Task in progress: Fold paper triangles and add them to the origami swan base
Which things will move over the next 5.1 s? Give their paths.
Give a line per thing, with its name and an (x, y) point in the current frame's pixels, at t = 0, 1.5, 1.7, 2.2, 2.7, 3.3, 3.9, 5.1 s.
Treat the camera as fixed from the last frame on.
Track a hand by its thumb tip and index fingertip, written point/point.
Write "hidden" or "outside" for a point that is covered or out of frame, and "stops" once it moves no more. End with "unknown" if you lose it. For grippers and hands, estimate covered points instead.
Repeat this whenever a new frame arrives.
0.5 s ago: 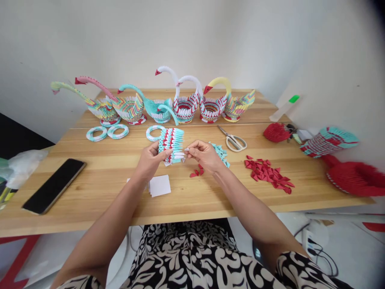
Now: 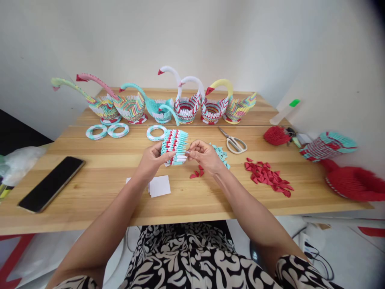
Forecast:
teal, red and white origami swan base: (174, 147) (175, 147) (173, 145) (175, 145) (166, 139) (164, 141) (168, 143) (174, 146)
white folded paper triangle: (185, 160) (185, 160) (185, 160) (185, 160) (185, 160) (182, 161) (191, 151) (187, 150)
left hand: (177, 154)/(174, 150) (181, 155)/(176, 152) (177, 151)/(174, 150) (179, 153)/(176, 149) (170, 144)/(168, 139) (168, 143)/(166, 138) (170, 144)/(169, 142) (179, 154)/(176, 144)
right hand: (188, 153)/(189, 151) (183, 156)/(192, 152) (185, 150)/(187, 146) (183, 151)/(185, 155) (189, 144)/(185, 146) (183, 160)/(185, 160) (189, 145)/(190, 147) (182, 152)/(184, 155)

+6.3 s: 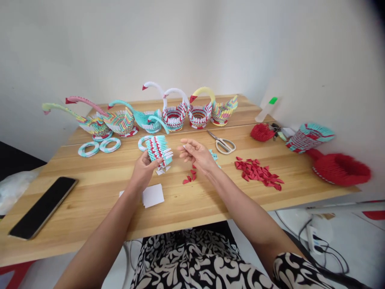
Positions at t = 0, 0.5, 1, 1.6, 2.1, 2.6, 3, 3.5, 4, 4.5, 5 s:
white folded paper triangle: (181, 148) (182, 146) (183, 150) (182, 153) (175, 151) (176, 154) (175, 154) (175, 157) stops
left hand: (164, 158)/(160, 149) (158, 154)/(160, 149) (159, 155)/(160, 151) (160, 156)/(161, 151) (161, 157)/(162, 152) (161, 157)/(162, 154) (161, 158)/(162, 155) (162, 159)/(162, 156) stops
right hand: (184, 146)/(182, 143) (185, 146)/(182, 145) (180, 150)/(180, 149) (176, 157)/(177, 153) (178, 151)/(174, 151) (177, 154)/(173, 154) (176, 155)/(178, 155) (177, 158)/(179, 157) (176, 159)/(180, 158) stops

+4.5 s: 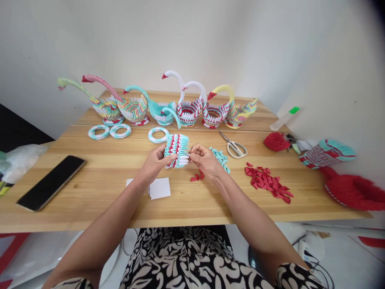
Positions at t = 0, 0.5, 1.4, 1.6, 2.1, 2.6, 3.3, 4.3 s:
left hand: (179, 155)/(177, 151) (182, 158)/(177, 152) (179, 155)/(174, 153) (180, 156)/(174, 153) (180, 157)/(176, 154) (180, 157)/(175, 156) (182, 160)/(177, 156) (181, 157)/(174, 159)

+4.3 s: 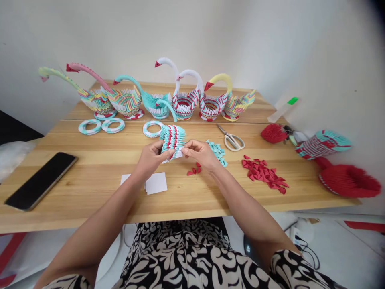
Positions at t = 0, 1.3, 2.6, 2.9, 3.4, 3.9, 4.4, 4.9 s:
teal, red and white origami swan base: (173, 141) (155, 137) (170, 145) stops
white folded paper triangle: hidden (172, 152) (186, 148) (186, 150) (186, 149) (186, 146) stops
left hand: (177, 151)/(170, 153) (159, 137)/(159, 130) (175, 150)/(174, 148) (176, 153)/(174, 150) (174, 150)/(171, 149) stops
right hand: (181, 150)/(183, 152) (173, 151)/(173, 153) (187, 148)/(186, 148) (187, 150)/(186, 147) (187, 150)/(186, 146) (187, 146)/(188, 144) (185, 148)/(184, 145) (188, 144)/(187, 139)

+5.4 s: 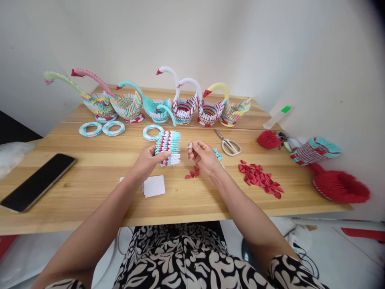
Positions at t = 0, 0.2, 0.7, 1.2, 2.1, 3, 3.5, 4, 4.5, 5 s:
white folded paper triangle: (190, 146) (189, 148) (187, 152) (185, 153) (184, 153) (183, 157) (184, 158) hidden hidden hidden
left hand: (173, 154)/(169, 152) (174, 154)/(169, 153) (175, 157)/(171, 154) (176, 157)/(172, 155) (177, 158)/(174, 154) (177, 157)/(172, 158) (178, 159)/(171, 159) (177, 158)/(169, 162) (176, 156)/(170, 158) (176, 155)/(171, 157)
right hand: (193, 143)/(190, 148) (191, 145)/(189, 149) (189, 151)/(187, 151) (187, 152)/(183, 152) (185, 153)/(182, 152) (183, 159)/(184, 160) (184, 160)/(183, 159) (184, 161)/(184, 160) (180, 155)/(183, 156) (181, 153)/(181, 155)

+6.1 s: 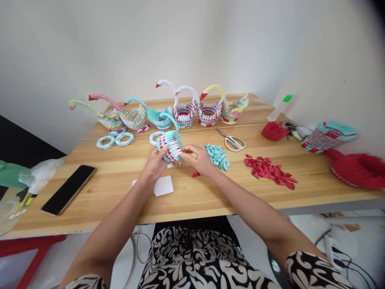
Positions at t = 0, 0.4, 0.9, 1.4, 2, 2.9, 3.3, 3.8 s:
teal, red and white origami swan base: (171, 146) (172, 148) (172, 147) (172, 147) (170, 143) (174, 148) (181, 143) (181, 148)
left hand: (170, 145)/(174, 143) (171, 147)/(175, 145) (174, 148)/(176, 146) (170, 146)/(174, 143) (171, 148)/(171, 143) (156, 136)/(171, 141) (173, 152)/(176, 143) (170, 150)/(177, 149)
right hand: (180, 154)/(180, 153) (180, 155)/(182, 158) (181, 153)/(182, 155) (185, 149)/(182, 150) (187, 147)/(185, 148) (189, 144)/(183, 143) (194, 139)/(186, 141) (193, 140)/(187, 142)

